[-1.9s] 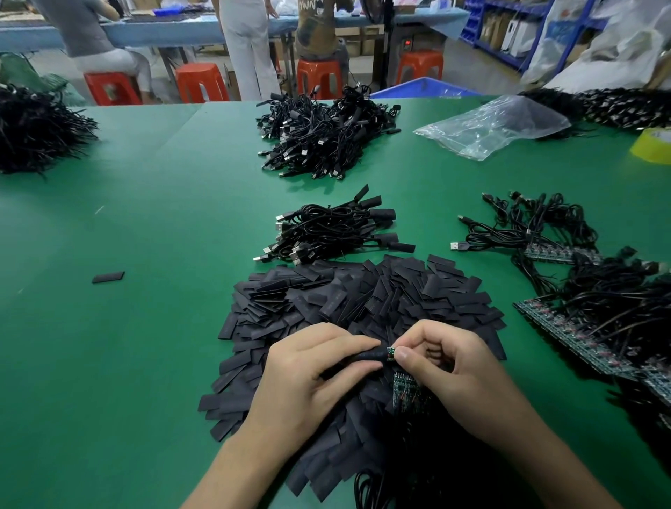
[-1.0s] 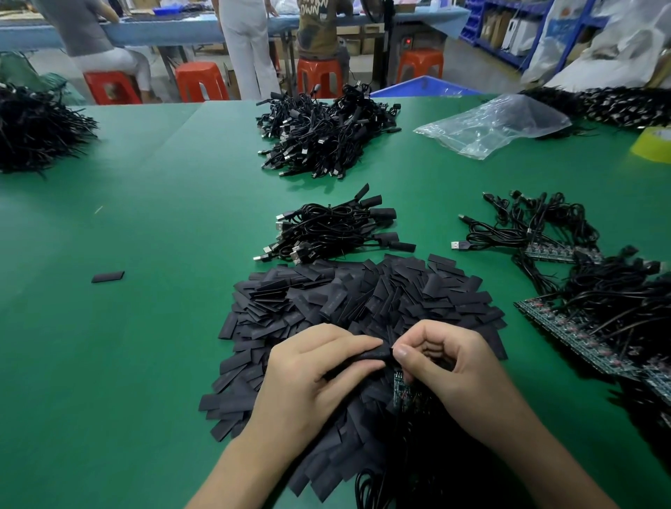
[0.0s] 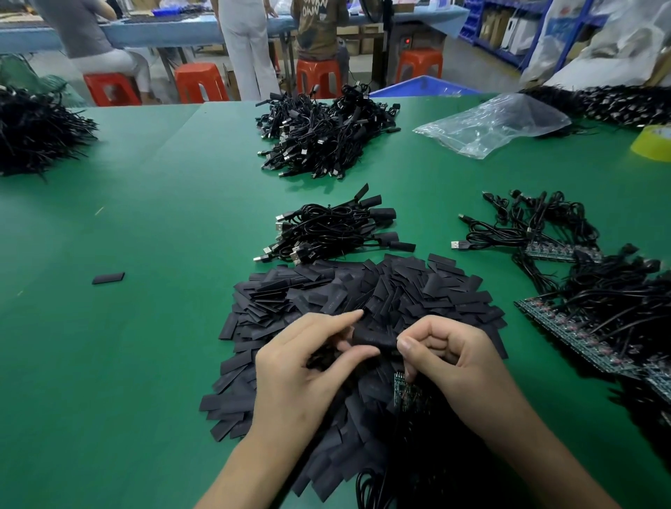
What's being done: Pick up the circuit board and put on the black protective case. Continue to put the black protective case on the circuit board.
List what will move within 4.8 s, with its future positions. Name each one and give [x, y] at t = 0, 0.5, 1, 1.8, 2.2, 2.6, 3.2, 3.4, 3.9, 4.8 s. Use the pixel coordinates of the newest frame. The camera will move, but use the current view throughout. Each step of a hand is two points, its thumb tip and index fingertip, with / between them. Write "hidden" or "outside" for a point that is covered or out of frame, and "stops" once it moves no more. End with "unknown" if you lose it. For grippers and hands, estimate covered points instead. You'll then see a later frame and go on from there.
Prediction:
small circuit board with black USB cable: [396, 344] [391, 344] [389, 342] [341, 201] hidden hidden hidden hidden hidden hidden
black protective sleeve: [374, 338] [374, 327] [373, 316] [392, 171] hidden hidden hidden hidden hidden hidden
green circuit board panel with black cables: [407, 390] [407, 390] [407, 390] [407, 390] [407, 390] [407, 390] [412, 390] [416, 379] [420, 382] hidden
small circuit board with black USB cable: hidden hidden hidden hidden hidden hidden hidden hidden [395, 383] [432, 306]
left hand: [371, 347]/[359, 314] [381, 347]/[356, 313] [374, 341]/[351, 297] [330, 219]/[325, 198] [342, 255]/[341, 187] [332, 237]/[330, 174] [417, 384]/[401, 384] [404, 376]/[395, 377] [402, 378]/[399, 377] [342, 306]/[341, 293]
right hand: [398, 341]/[400, 357] [393, 340]/[394, 358] [395, 346]/[398, 355] [461, 293]/[442, 287] [454, 301]/[432, 298] [446, 306]/[430, 306] [410, 326]/[413, 342] [401, 364]/[411, 373] [402, 368]/[401, 378] [422, 324]/[416, 359]

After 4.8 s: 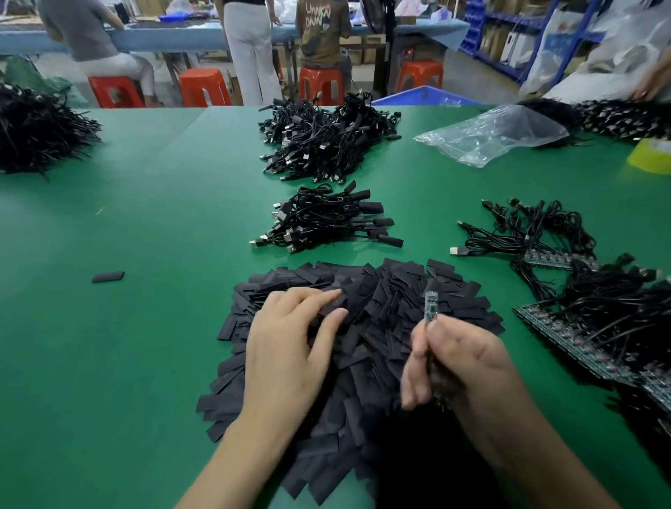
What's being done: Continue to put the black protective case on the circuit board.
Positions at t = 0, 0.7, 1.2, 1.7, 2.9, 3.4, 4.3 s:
small circuit board with black USB cable: [431, 307] [416, 312] [410, 322] [396, 339] [399, 367] [396, 359] [397, 365]
black protective sleeve: [342, 302] [379, 337] [379, 352] [365, 335] [377, 367] stops
left hand: [342, 308]/[340, 295] [372, 346]/[376, 328] [394, 356]/[388, 330] [366, 339]/[366, 323] [380, 371]/[385, 349] [376, 361]/[377, 340] [380, 366]/[381, 348]
right hand: [421, 326]/[415, 360] [410, 335]/[410, 348] [401, 343]/[396, 357] [407, 340]/[417, 388] [399, 361]/[414, 404] [397, 361]/[397, 387] [392, 363]/[399, 378]

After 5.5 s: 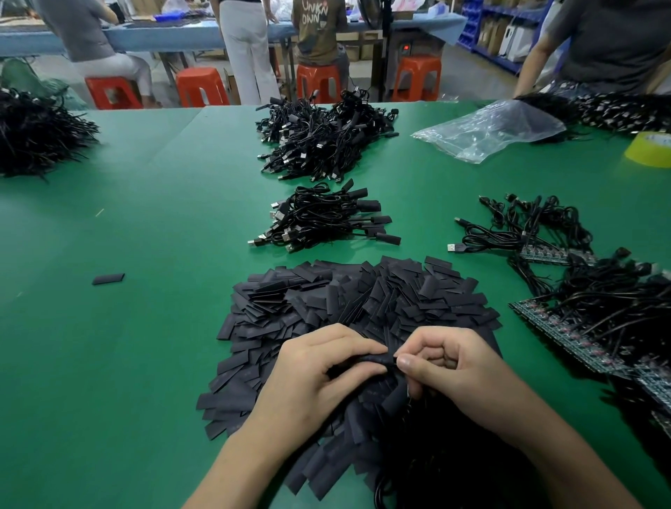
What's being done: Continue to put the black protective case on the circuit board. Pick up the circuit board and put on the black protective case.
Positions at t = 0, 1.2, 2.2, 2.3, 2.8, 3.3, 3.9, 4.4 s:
small circuit board with black USB cable: [395, 360] [400, 348] [474, 333] [469, 328] [333, 218] [326, 220] [330, 224] [329, 234]
black protective sleeve: [375, 360] [381, 334] [479, 268] [467, 259] [388, 220] [382, 220] [381, 231] [384, 234]
left hand: [380, 363]/[379, 345] [371, 343]/[361, 319] [492, 395]/[467, 392] [474, 375]/[459, 386] [326, 228]/[318, 222] [319, 221]/[303, 214] [314, 238]/[303, 226] [438, 388]/[409, 354]
right hand: [396, 360]/[396, 369] [397, 342]/[397, 357] [478, 292]/[464, 293] [478, 292]/[459, 288] [478, 290]/[453, 294] [469, 291]/[451, 299] [453, 298]/[437, 312] [436, 306]/[428, 325]

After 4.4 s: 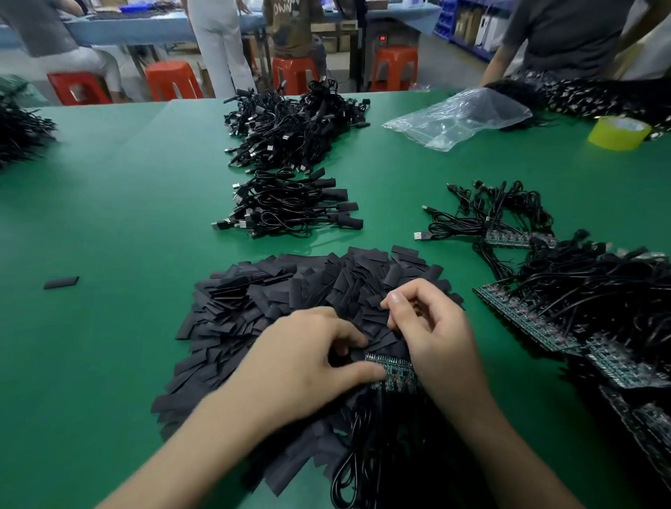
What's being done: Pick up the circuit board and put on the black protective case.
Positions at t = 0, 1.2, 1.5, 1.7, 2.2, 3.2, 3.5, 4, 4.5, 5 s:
green circuit board panel with black cables: [395, 374] [373, 363] [384, 361] [377, 363] [343, 366] stops
small circuit board with black USB cable: hidden [354, 371] [339, 352] [335, 333] [404, 272] [360, 314] [361, 314] [376, 298] [380, 292] [356, 328]
black protective sleeve: hidden hidden hidden hidden hidden [321, 319] [326, 327] [340, 335] [322, 327] [322, 326]
left hand: [394, 376]/[370, 344] [356, 373]/[360, 366] [343, 361]/[340, 350] [344, 340]/[329, 333] [311, 317]/[307, 304] [312, 328]/[318, 313] [324, 331]/[323, 330] [337, 333]/[335, 317] [328, 329]/[326, 314] [324, 324]/[322, 311]
right hand: [391, 294]/[385, 313] [358, 362]/[360, 369] [378, 341]/[377, 350] [341, 355]/[340, 356] [401, 285]/[391, 309] [350, 333]/[352, 333] [348, 333]/[351, 334] [355, 326]/[360, 341] [370, 310]/[365, 318] [357, 333]/[384, 380]

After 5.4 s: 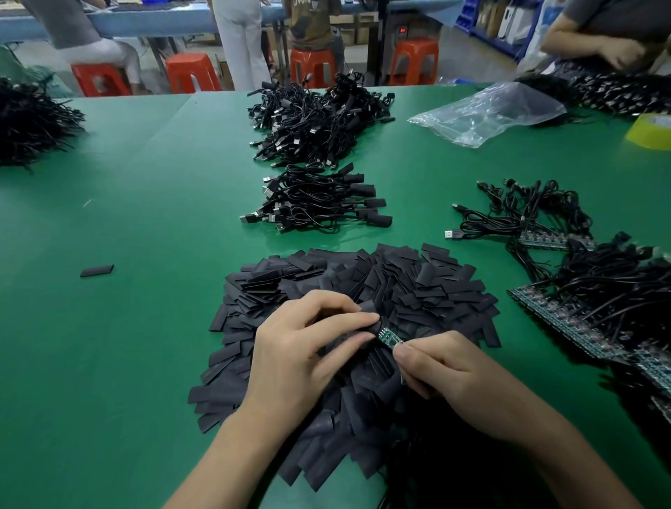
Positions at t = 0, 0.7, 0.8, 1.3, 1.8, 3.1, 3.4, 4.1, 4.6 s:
black protective sleeve: [366, 327] [371, 341] [374, 337] [371, 333] [376, 337] [376, 349] stops
left hand: [367, 328]/[370, 312] [361, 335]/[374, 320] [367, 339]/[376, 317] [364, 338]/[366, 314] [371, 341]/[372, 321] [380, 347]/[380, 330] [383, 352]/[386, 334] [382, 352]/[379, 333] [384, 354]/[388, 339]
right hand: [393, 344]/[428, 388] [402, 333]/[428, 379] [405, 328]/[426, 374] [402, 332]/[422, 377] [393, 341]/[401, 356] [392, 353]/[397, 366] [393, 356]/[399, 371] [390, 350]/[400, 366] [389, 357]/[400, 369]

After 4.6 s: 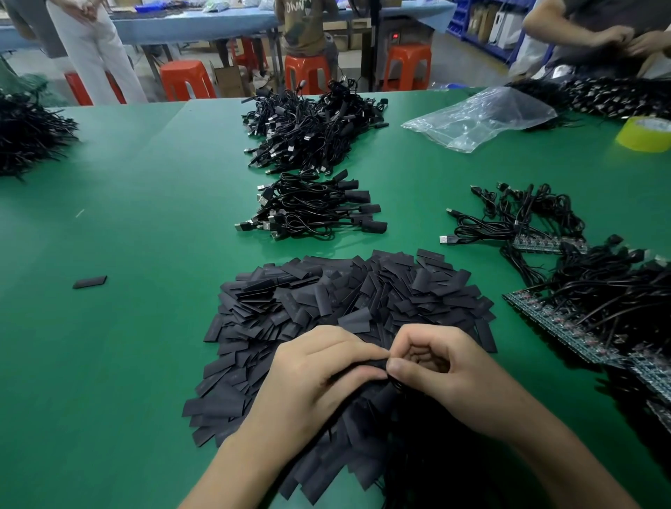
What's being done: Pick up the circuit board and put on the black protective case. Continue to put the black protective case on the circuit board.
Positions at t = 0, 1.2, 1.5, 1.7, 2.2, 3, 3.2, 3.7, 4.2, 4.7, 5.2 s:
green circuit board panel with black cables: [408, 379] [408, 379] [408, 379] [408, 379] [408, 379] [408, 379] [408, 379] [408, 379] [408, 379] [431, 377] [403, 345]
small circuit board with black USB cable: hidden [384, 340] [382, 341] [377, 341] [374, 349] [382, 336] [431, 315] [443, 293] [325, 192] [358, 226] [358, 226]
black protective sleeve: [373, 363] [367, 326] [366, 326] [363, 325] [361, 325] [365, 319] [417, 281] [493, 254] hidden hidden hidden
left hand: [380, 363]/[384, 348] [356, 336]/[352, 314] [376, 345]/[356, 310] [376, 347]/[356, 314] [366, 350]/[357, 314] [358, 328]/[349, 306] [388, 341]/[374, 302] [409, 336]/[397, 329] [322, 215]/[303, 195] [431, 385]/[408, 359] [386, 358]/[385, 345]
right hand: [385, 366]/[396, 378] [385, 345]/[379, 339] [383, 348]/[376, 337] [382, 349]/[371, 342] [379, 348]/[370, 342] [387, 337]/[381, 334] [424, 308]/[417, 300] [449, 296]/[442, 264] [450, 291]/[443, 274] [430, 306]/[425, 297] [393, 349]/[393, 352]

